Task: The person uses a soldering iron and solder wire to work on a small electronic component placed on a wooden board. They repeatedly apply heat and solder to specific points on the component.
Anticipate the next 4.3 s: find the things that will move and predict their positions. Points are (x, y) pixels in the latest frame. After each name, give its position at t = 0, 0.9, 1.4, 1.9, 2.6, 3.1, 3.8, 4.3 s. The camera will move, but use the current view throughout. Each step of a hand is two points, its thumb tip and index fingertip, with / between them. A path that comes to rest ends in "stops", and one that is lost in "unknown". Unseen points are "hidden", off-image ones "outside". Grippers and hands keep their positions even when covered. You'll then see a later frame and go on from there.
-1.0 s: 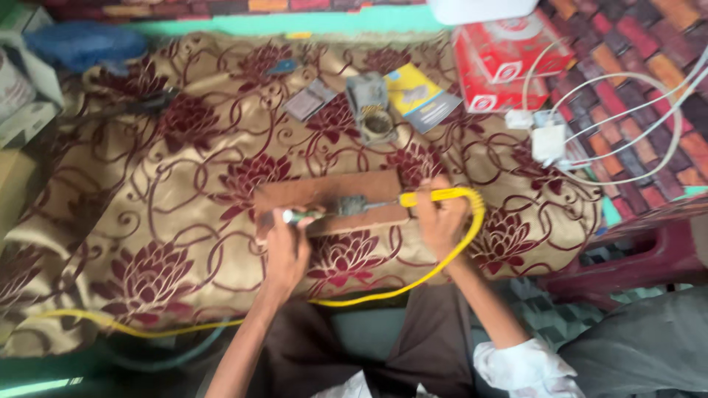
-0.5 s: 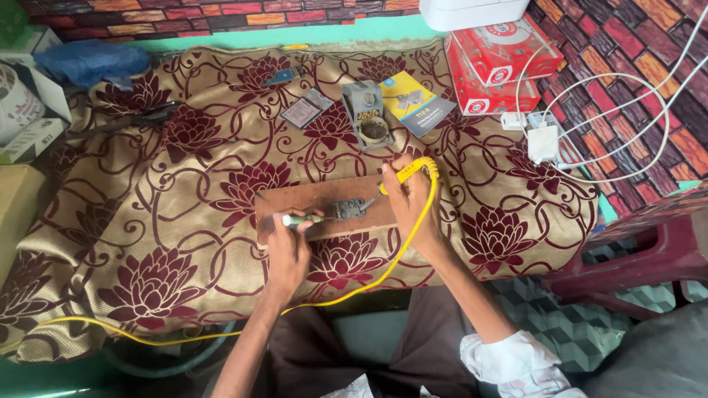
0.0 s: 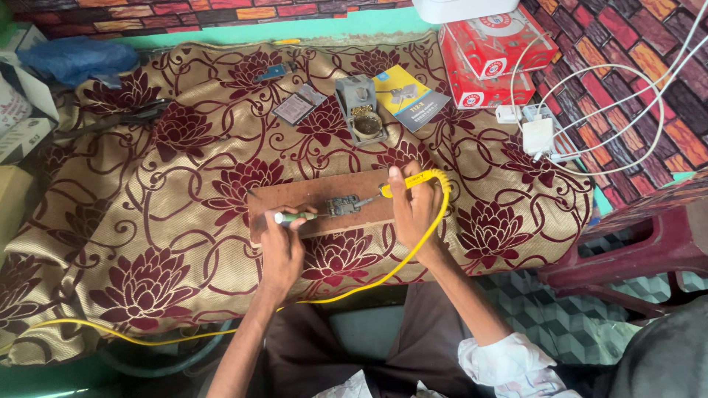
yellow soldering iron: (398, 187) (410, 192) (438, 142) (401, 146) (420, 185) (403, 187) (411, 176) (414, 175)
green and white screwdriver: (294, 217) (298, 214) (306, 212) (302, 215) (297, 207) (286, 194) (288, 184) (296, 191)
left hand: (293, 221)/(290, 211) (297, 219)/(294, 211) (303, 219)/(302, 207) (299, 222)/(298, 211) (294, 213)/(292, 202) (287, 196)/(283, 186) (289, 180)/(287, 170) (296, 192)/(294, 182)
right hand: (393, 173)/(402, 193) (413, 178)/(419, 199) (444, 147)/(443, 140) (401, 150)/(400, 140) (446, 182)/(429, 179) (424, 176)/(411, 179) (431, 162)/(415, 172) (432, 169)/(418, 170)

